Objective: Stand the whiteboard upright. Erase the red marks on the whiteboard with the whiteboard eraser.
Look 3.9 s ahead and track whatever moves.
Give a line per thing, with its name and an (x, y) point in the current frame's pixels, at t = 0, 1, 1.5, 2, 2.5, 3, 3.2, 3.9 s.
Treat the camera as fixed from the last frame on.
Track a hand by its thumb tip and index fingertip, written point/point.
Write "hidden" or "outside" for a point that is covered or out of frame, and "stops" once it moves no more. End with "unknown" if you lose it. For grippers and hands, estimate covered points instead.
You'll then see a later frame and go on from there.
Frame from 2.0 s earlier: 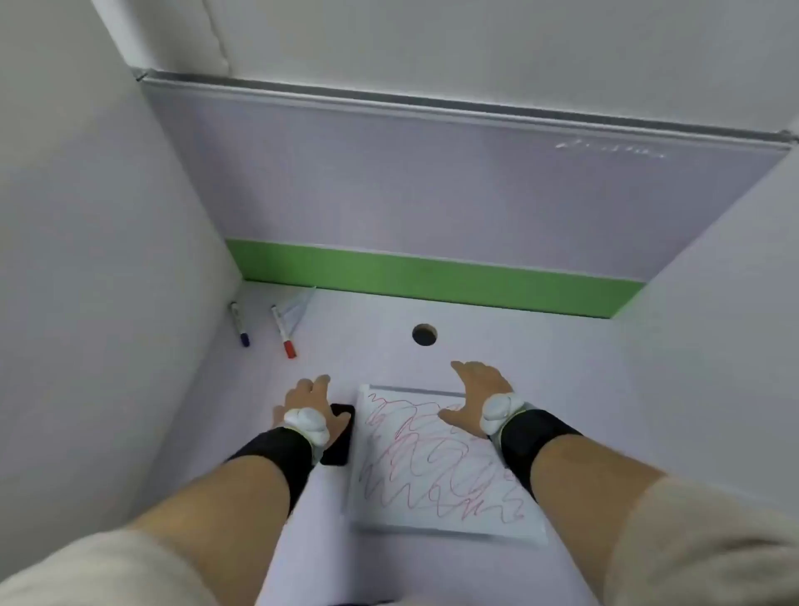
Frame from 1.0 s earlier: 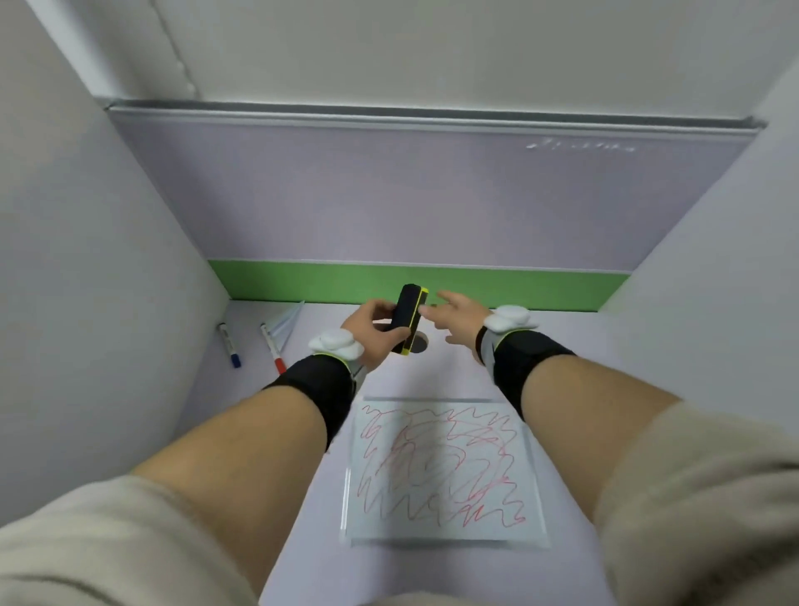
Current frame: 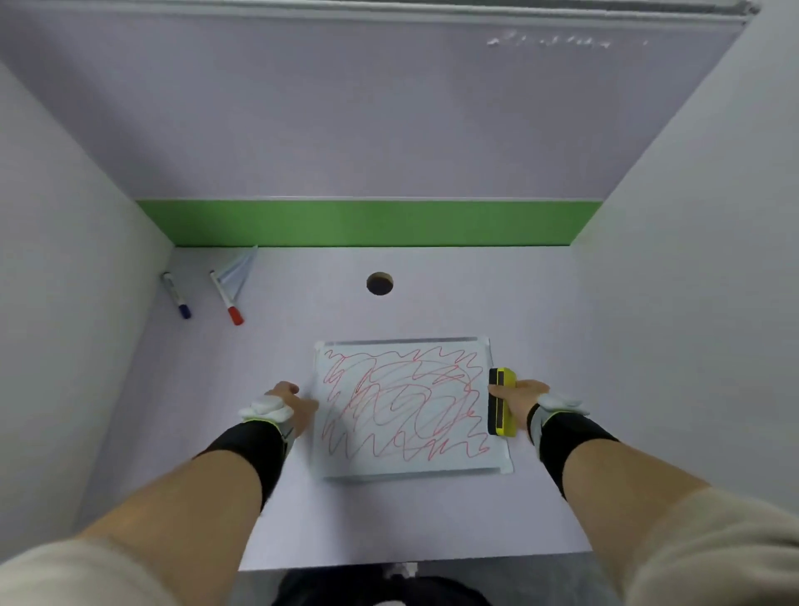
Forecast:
yellow and black whiteboard eraser: (502, 402) (568, 267) outside outside outside outside outside (349, 21)
small framed whiteboard: (408, 407) (428, 254) (457, 180) (482, 153) (487, 148) (488, 145) (479, 139) (482, 116)
left hand: (314, 403)/(293, 392) (296, 263)/(304, 261) (304, 163)/(314, 171) (310, 141)/(327, 146) (314, 127)/(333, 133) (312, 117)/(331, 126) (305, 109)/(325, 119) (303, 98)/(324, 102)
right hand: (487, 384)/(503, 398) (544, 244)/(557, 258) outside (360, 66)/outside (380, 37)/outside (360, 45)/outside (368, 67)/outside (360, 90)/outside

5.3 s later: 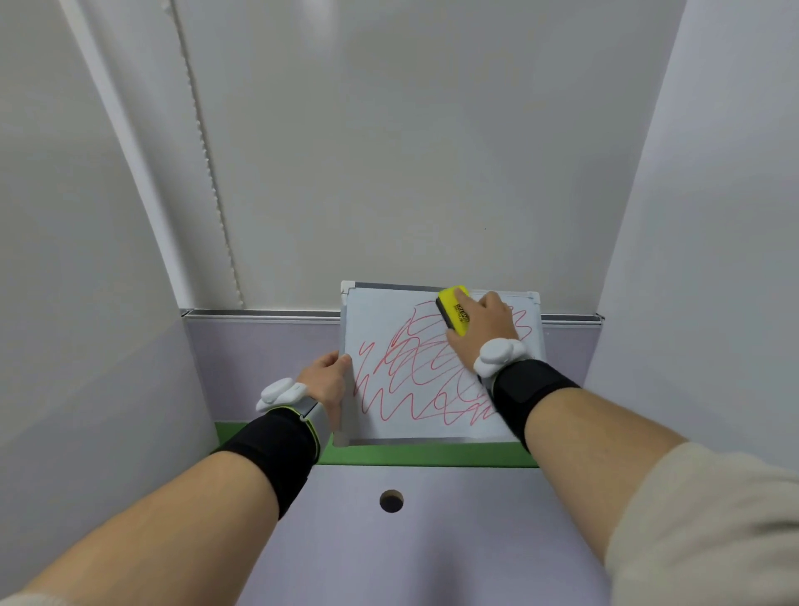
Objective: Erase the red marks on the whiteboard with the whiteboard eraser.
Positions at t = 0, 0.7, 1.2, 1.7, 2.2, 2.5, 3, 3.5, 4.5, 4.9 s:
yellow and black whiteboard eraser: (457, 312) (438, 314) (478, 305) (491, 306) (488, 307) (502, 301) (520, 303) (505, 300) (514, 303) (508, 307)
small framed whiteboard: (443, 365) (440, 360) (427, 360) (428, 360) (427, 359) (426, 354) (420, 353) (425, 351) (417, 349) (419, 343)
left hand: (345, 359)/(355, 365) (342, 354)/(352, 356) (327, 356)/(336, 353) (327, 352)/(335, 350) (327, 354)/(336, 351) (327, 350)/(339, 351) (322, 350)/(329, 346) (324, 349)/(332, 348) (316, 351)/(323, 351) (319, 344)/(324, 341)
right hand: (450, 328)/(459, 287) (430, 331)/(439, 290) (470, 318)/(480, 282) (480, 318)/(495, 286) (484, 323)/(491, 286) (493, 319)/(506, 282) (508, 322)/(525, 284) (494, 319)/(509, 280) (503, 322)/(519, 283) (497, 326)/(514, 286)

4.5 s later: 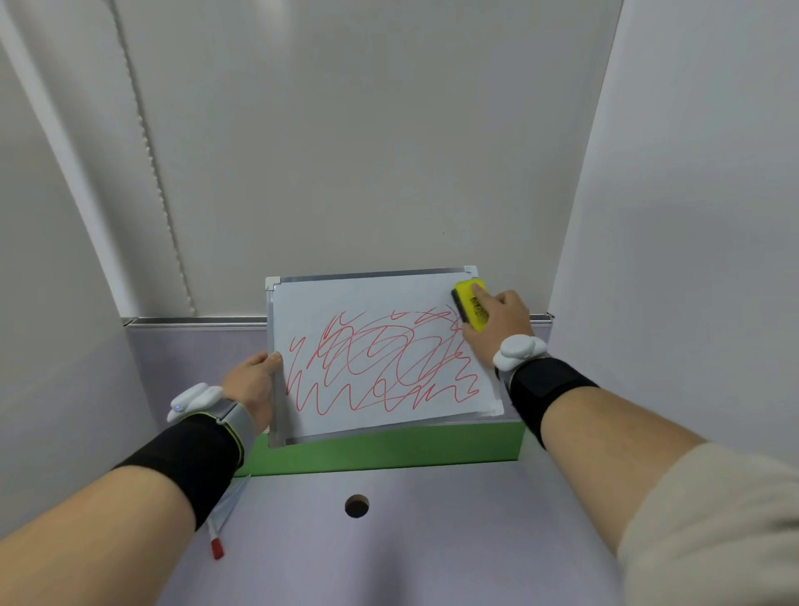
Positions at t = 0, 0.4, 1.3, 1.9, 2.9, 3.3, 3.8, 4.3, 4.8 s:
yellow and black whiteboard eraser: (472, 305) (466, 309) (431, 304) (369, 326) (368, 313) (364, 325) (395, 309) (394, 323) (386, 339)
small framed whiteboard: (380, 352) (381, 346) (397, 341) (416, 336) (420, 334) (414, 330) (408, 329) (400, 325) (399, 325)
left hand: (275, 358)/(283, 357) (278, 350)/(283, 347) (295, 343)/(302, 342) (314, 337)/(325, 336) (318, 336)/(328, 334) (314, 334)/(322, 331) (310, 331)/(318, 325) (300, 330)/(305, 325) (297, 332)/(299, 327)
right hand: (462, 323)/(476, 285) (456, 327)/(471, 288) (426, 323)/(438, 282) (367, 349)/(367, 302) (367, 334)/(367, 289) (367, 347)/(361, 303) (389, 326)/(394, 286) (388, 343)/(392, 299) (388, 361)/(382, 316)

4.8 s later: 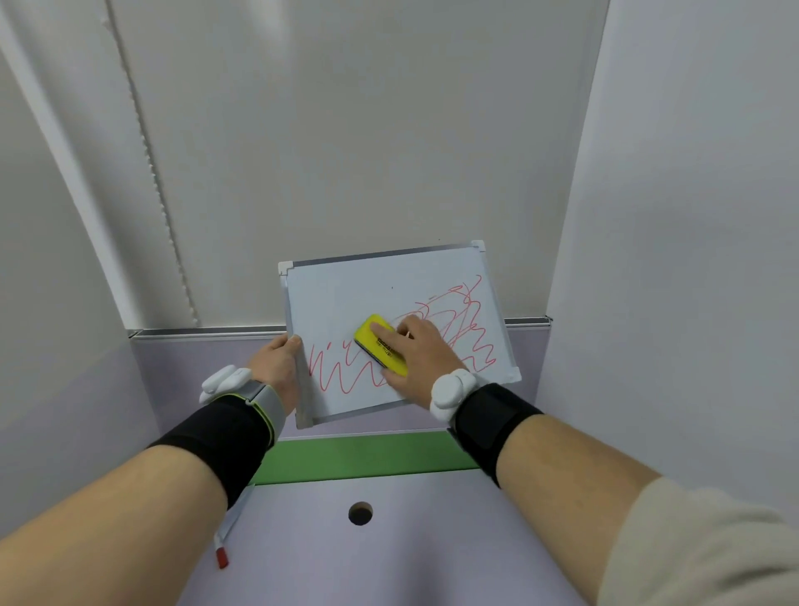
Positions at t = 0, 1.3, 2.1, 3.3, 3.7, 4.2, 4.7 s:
yellow and black whiteboard eraser: (382, 345) (443, 315) (457, 320) (485, 318) (482, 326) (445, 336) (464, 322)
small framed whiteboard: (396, 331) (391, 333) (388, 336) (383, 326) (384, 323) (382, 322) (377, 323)
left hand: (295, 340)/(297, 335) (294, 338)/(299, 334) (287, 338)/(293, 336) (284, 333)/(286, 330) (285, 330)/(285, 328) (282, 331)/(287, 328) (276, 331)/(277, 328)
right hand: (384, 366)/(377, 322) (439, 333)/(444, 292) (452, 340)/(456, 298) (476, 334)/(491, 295) (472, 341)/(489, 302) (438, 357)/(443, 312) (452, 340)/(467, 301)

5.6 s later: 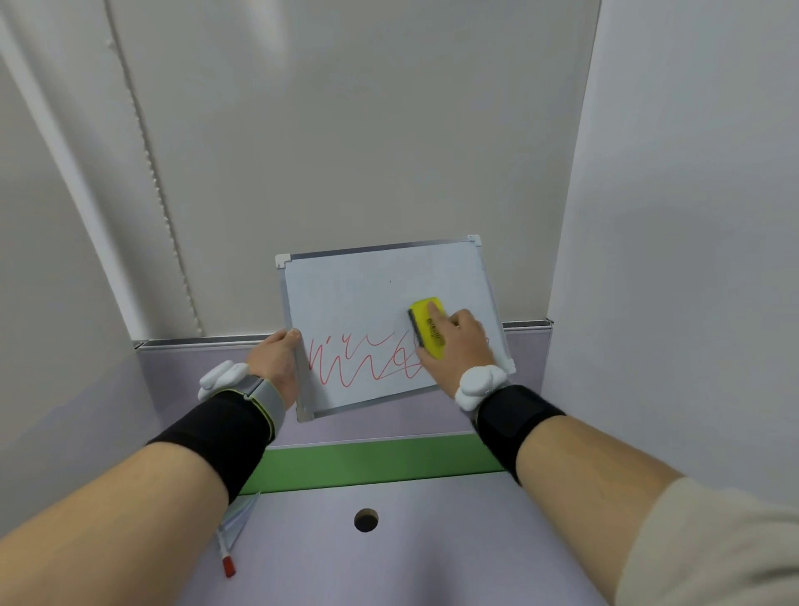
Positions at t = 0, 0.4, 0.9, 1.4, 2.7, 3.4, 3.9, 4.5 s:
yellow and black whiteboard eraser: (429, 327) (409, 321) (345, 363) (361, 330) (348, 375) (377, 359) (396, 354) (357, 390)
small framed whiteboard: (395, 325) (398, 317) (409, 317) (409, 316) (395, 309) (385, 310) stops
left hand: (296, 336)/(302, 333) (301, 334)/(312, 331) (313, 333)/(325, 328) (313, 332)/(323, 329) (299, 327)/(305, 324) (294, 331)/(304, 326) (292, 326)/(297, 322) (292, 334)/(297, 326)
right hand: (418, 345)/(433, 302) (400, 340)/(411, 295) (349, 388)/(336, 339) (358, 351)/(356, 306) (358, 399)/(336, 358) (381, 380)/(368, 335) (392, 376)/(390, 330) (365, 414)/(347, 370)

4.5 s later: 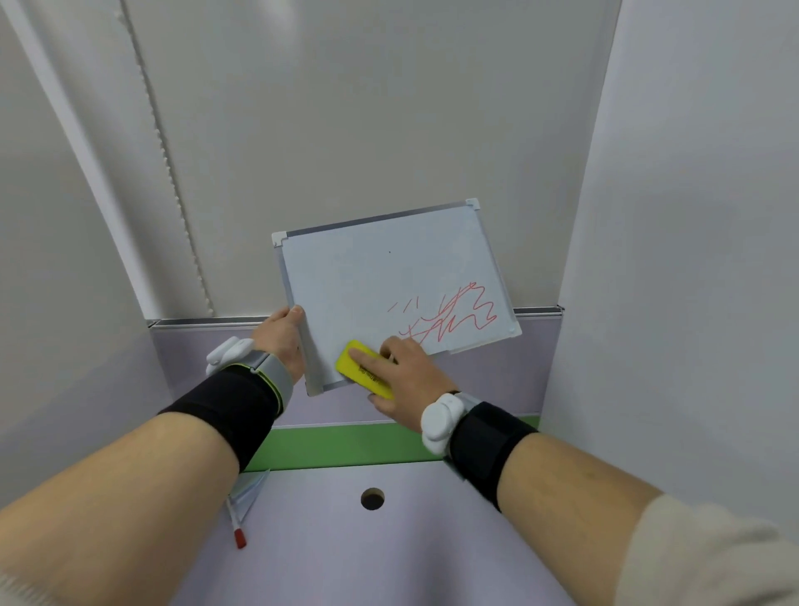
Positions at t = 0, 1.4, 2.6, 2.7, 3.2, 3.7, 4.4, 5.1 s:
yellow and black whiteboard eraser: (366, 370) (410, 292) (391, 347) (423, 333) (422, 341) (451, 327) (468, 328) (389, 360)
small framed whiteboard: (393, 295) (410, 316) (389, 307) (378, 307) (380, 310) (381, 305) (378, 306) (384, 295)
left hand: (301, 314)/(307, 306) (309, 320)/(311, 317) (294, 319)/(288, 315) (286, 319)/(277, 317) (287, 317)/(282, 314) (289, 317)/(291, 313) (290, 316)/(295, 313) (295, 313)/(305, 309)
right hand: (373, 394)/(356, 350) (404, 312)/(413, 267) (388, 371)/(387, 325) (420, 351)/(422, 308) (421, 359)/(420, 315) (445, 344)/(452, 302) (458, 344)/(472, 301) (387, 383)/(382, 336)

